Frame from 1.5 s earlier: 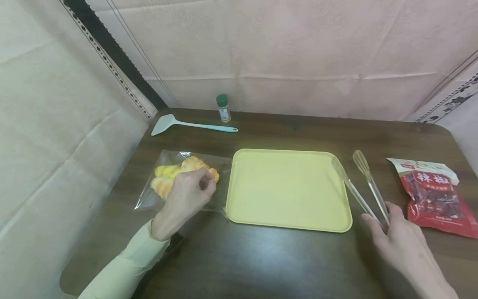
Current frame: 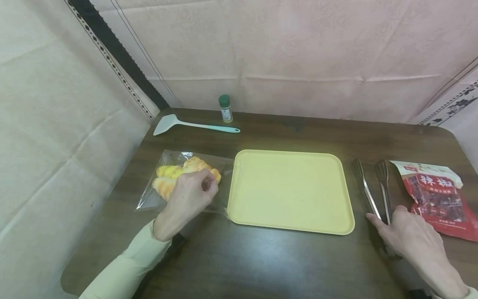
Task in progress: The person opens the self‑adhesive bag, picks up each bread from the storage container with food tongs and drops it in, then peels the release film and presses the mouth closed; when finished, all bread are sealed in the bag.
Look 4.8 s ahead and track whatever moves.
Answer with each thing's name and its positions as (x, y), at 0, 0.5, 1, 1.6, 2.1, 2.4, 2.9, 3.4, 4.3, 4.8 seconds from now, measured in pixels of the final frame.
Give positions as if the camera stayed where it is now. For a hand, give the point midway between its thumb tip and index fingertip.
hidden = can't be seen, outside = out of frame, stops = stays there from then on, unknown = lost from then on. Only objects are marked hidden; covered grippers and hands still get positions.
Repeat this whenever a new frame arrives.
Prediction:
clear plastic bag of bread rolls: (182, 178) (182, 177) (183, 177) (181, 177) (181, 176) (181, 177) (181, 177) (189, 183) (191, 183) (193, 183)
left hand: (210, 184) (210, 184) (211, 183) (211, 184) (210, 182) (211, 181) (212, 181) (208, 156) (229, 164) (224, 158)
right hand: (382, 220) (372, 202) (290, 202) (230, 215) (213, 215) (210, 217) (208, 214) (208, 217) (210, 220) (217, 217)

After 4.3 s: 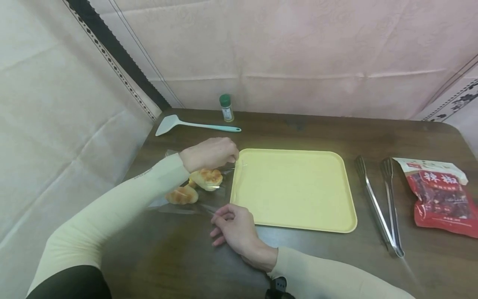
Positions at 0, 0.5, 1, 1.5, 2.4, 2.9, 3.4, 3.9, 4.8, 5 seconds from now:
clear plastic bag of bread rolls: (193, 183) (195, 182) (200, 180) (203, 180) (201, 183) (207, 178) (208, 180) (208, 180) (199, 189) (200, 189)
left hand: (230, 163) (225, 157) (207, 140) (171, 140) (151, 152) (162, 146) (168, 145) (179, 144) (193, 150) (195, 149)
right hand: (211, 219) (218, 216) (236, 196) (242, 173) (244, 169) (255, 158) (263, 156) (263, 135) (197, 142) (201, 142)

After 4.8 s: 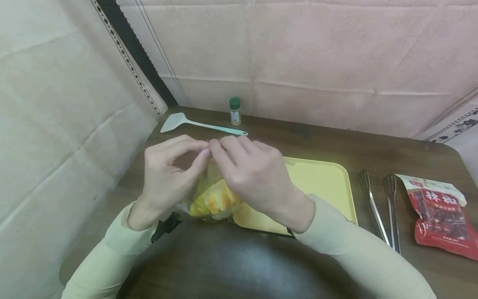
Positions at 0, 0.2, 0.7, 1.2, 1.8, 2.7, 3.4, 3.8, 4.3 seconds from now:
clear plastic bag of bread rolls: (214, 189) (214, 190) (220, 189) (221, 189) (220, 193) (220, 194) (220, 198) (220, 194) (222, 191)
left hand: (209, 150) (212, 149) (219, 152) (215, 155) (219, 154) (218, 159) (220, 161) (218, 158) (218, 156)
right hand: (216, 143) (220, 143) (228, 147) (232, 151) (228, 153) (232, 155) (231, 160) (235, 159) (241, 157)

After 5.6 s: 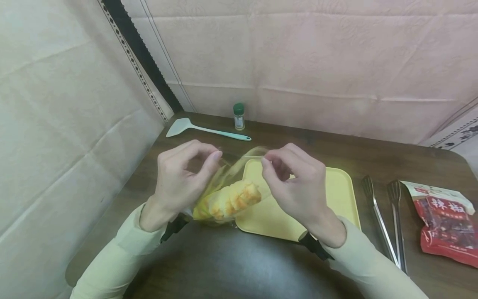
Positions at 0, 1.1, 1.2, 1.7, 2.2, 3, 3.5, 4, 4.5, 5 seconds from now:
thin clear release film strip: (252, 157) (267, 160) (269, 161) (275, 162) (284, 164) (295, 165) (308, 166) (319, 168) (321, 170) (317, 174)
left hand: (217, 155) (208, 150) (207, 149) (203, 147) (200, 143) (191, 141) (189, 139) (186, 137) (184, 138) (187, 141)
right hand: (266, 162) (290, 165) (292, 166) (301, 167) (313, 168) (331, 171) (348, 174) (366, 178) (377, 182) (368, 190)

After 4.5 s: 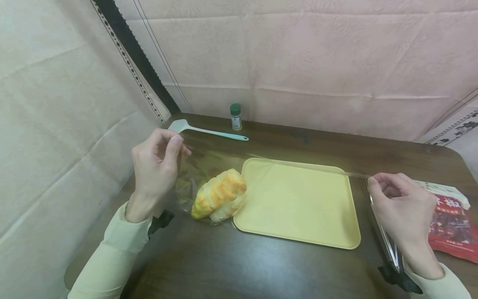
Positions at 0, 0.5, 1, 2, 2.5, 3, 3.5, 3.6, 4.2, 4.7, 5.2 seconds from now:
thin clear release film strip: (318, 169) (314, 173) (311, 188) (298, 192) hidden hidden hidden hidden hidden hidden hidden
right hand: (373, 180) (364, 187) (355, 190) (322, 163) (263, 163) (262, 162) (260, 162) (258, 162) (259, 166) (259, 164) (250, 156)

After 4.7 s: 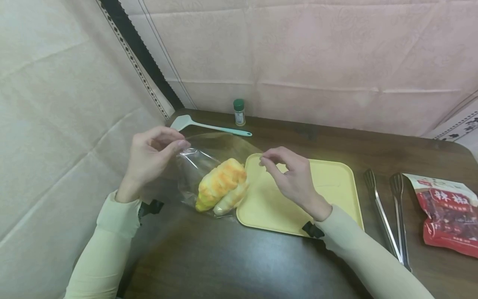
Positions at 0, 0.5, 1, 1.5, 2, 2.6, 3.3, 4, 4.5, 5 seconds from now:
clear plastic bag of bread rolls: (220, 176) (220, 175) (218, 179) (218, 180) (220, 181) (219, 183) (219, 187) (219, 185) (217, 185) (205, 200)
left hand: (182, 143) (183, 142) (178, 144) (171, 148) (180, 148) (196, 150) (200, 159) (197, 156) (191, 157) (166, 175)
right hand: (261, 159) (253, 151) (255, 155) (259, 161) (263, 161) (217, 152) (216, 170) (246, 174) (254, 178) (248, 190)

